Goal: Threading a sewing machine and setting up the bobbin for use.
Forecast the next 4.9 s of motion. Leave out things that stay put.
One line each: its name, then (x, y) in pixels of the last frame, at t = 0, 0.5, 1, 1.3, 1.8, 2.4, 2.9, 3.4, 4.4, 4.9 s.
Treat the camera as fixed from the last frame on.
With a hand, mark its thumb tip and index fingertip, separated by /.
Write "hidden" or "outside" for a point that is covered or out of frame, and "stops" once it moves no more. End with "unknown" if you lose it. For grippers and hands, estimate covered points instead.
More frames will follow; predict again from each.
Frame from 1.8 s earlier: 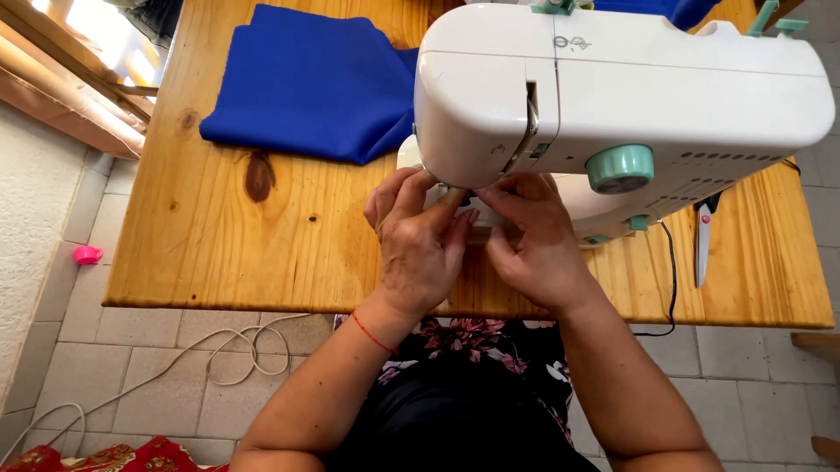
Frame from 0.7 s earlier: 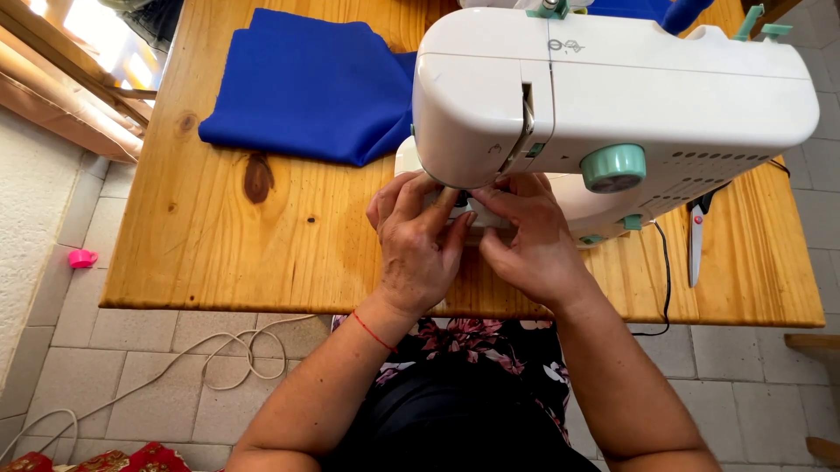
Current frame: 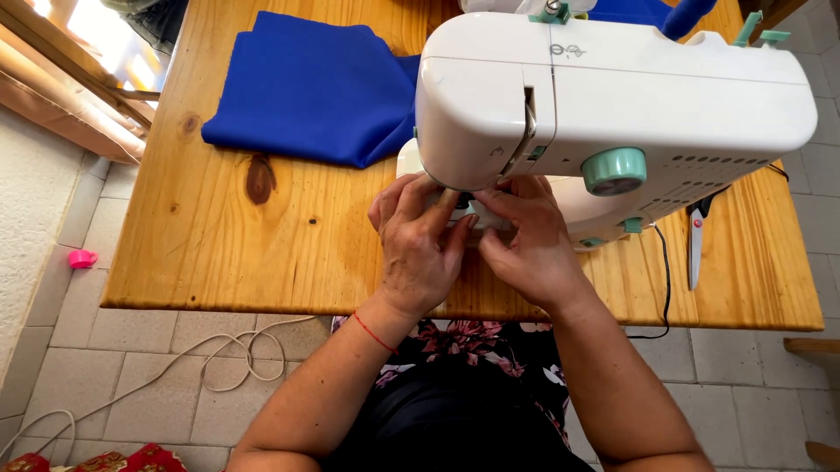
scissors with red and black handles: (696, 223) (696, 223) (696, 223) (696, 223) (696, 223) (705, 235) (768, 286) (601, 304) (576, 289) (698, 250)
left hand: (473, 214)/(464, 183) (477, 215)/(465, 182) (475, 214)/(462, 184) (457, 216)/(454, 210) (446, 184)/(444, 191) (436, 260)/(438, 259) (450, 271)/(453, 268) (467, 286)/(469, 287) (469, 293)/(473, 293) (456, 341)/(407, 309)
right hand: (486, 232)/(466, 186) (486, 233)/(465, 185) (505, 218)/(491, 197) (511, 229)/(491, 198) (730, 235)/(719, 226) (731, 303)/(691, 265) (771, 325)/(761, 312) (530, 284)/(514, 280) (504, 281)/(500, 275) (691, 269)/(669, 272)

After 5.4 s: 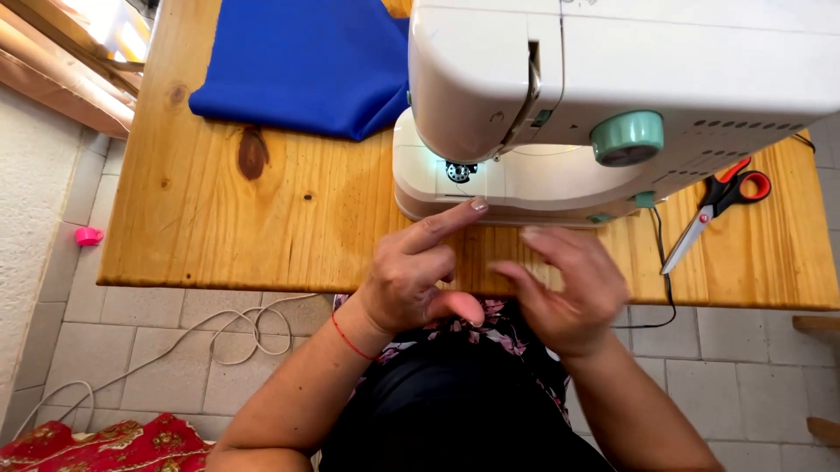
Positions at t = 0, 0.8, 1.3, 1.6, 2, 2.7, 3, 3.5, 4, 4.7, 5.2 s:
left hand: (488, 326)/(438, 286) (465, 220)/(477, 183) (457, 195)/(464, 197) (468, 226)/(469, 229) (456, 296)/(457, 296) (473, 210)/(476, 210) (478, 194)/(480, 195) (495, 200)/(494, 200) (495, 203)/(498, 197) (491, 213)/(498, 191) (482, 204)/(470, 165)
right hand: (501, 260)/(530, 237) (477, 208)/(483, 214) (478, 188)/(479, 195) (472, 224)/(478, 227) (476, 283)/(469, 292) (495, 204)/(493, 207) (514, 225)/(514, 219) (513, 233)/(509, 213) (507, 239)/(505, 212) (500, 236)/(502, 195) (496, 199)/(473, 164)

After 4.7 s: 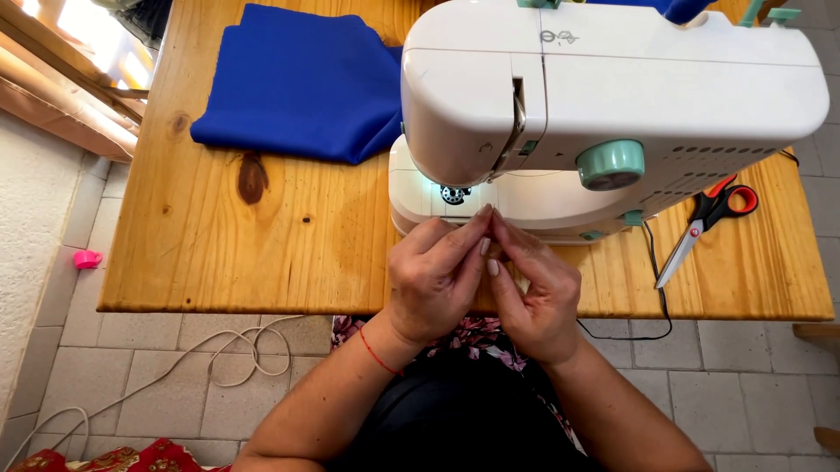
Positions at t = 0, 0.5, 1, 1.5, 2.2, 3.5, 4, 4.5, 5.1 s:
left hand: (483, 236)/(489, 215) (475, 226)/(462, 190) (474, 219)/(459, 185) (472, 218)/(458, 182) (471, 220)/(458, 183) (474, 222)/(457, 184) (405, 175)/(402, 173) (441, 165)/(433, 175) (448, 163)/(430, 171)
right hand: (493, 257)/(494, 218) (489, 221)/(465, 188) (483, 220)/(466, 189) (486, 219)/(463, 183) (486, 220)/(464, 185) (492, 195)/(490, 202) stops

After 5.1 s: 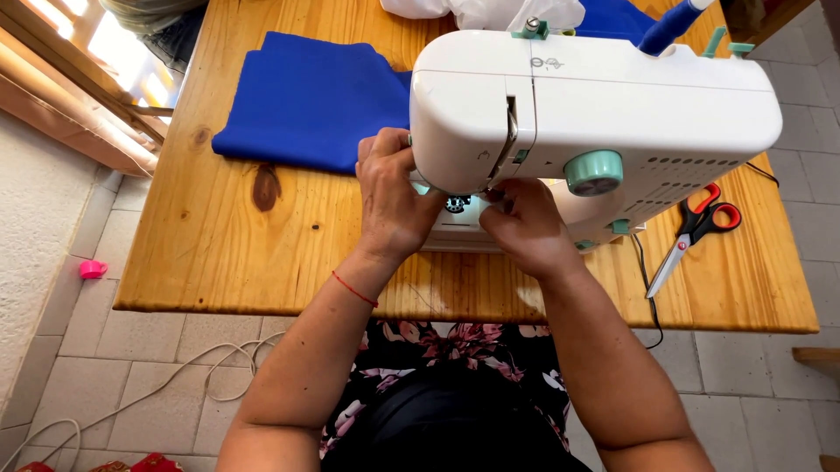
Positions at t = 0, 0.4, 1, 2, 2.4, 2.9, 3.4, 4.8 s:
left hand: (450, 174)/(433, 180) (420, 172)/(414, 174) (442, 178)/(441, 178) (453, 179)/(448, 175) (458, 178)/(448, 177) (446, 177)/(434, 182) (373, 148)/(371, 152) (381, 174)/(378, 172)
right hand: (492, 209)/(489, 209) (494, 210)/(490, 209) (493, 208)/(488, 211) (490, 207)/(488, 210) (492, 207)/(489, 208) (486, 230)/(456, 200) (485, 236)/(447, 215) (492, 239)/(456, 222)

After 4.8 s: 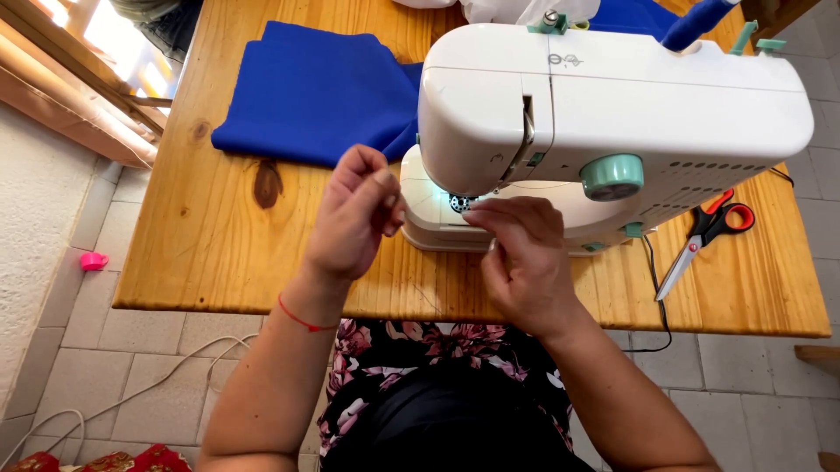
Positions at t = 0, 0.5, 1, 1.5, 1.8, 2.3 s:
left hand: (385, 173)/(382, 170) (421, 207)/(426, 190) (408, 196)/(421, 192) (442, 207)/(445, 214) (433, 202)/(438, 214) (404, 152)/(400, 161)
right hand: (500, 241)/(464, 224) (465, 246)/(444, 237) (522, 198)/(512, 188) (523, 175)/(526, 164) (522, 174)/(530, 153) (522, 167)/(537, 128)

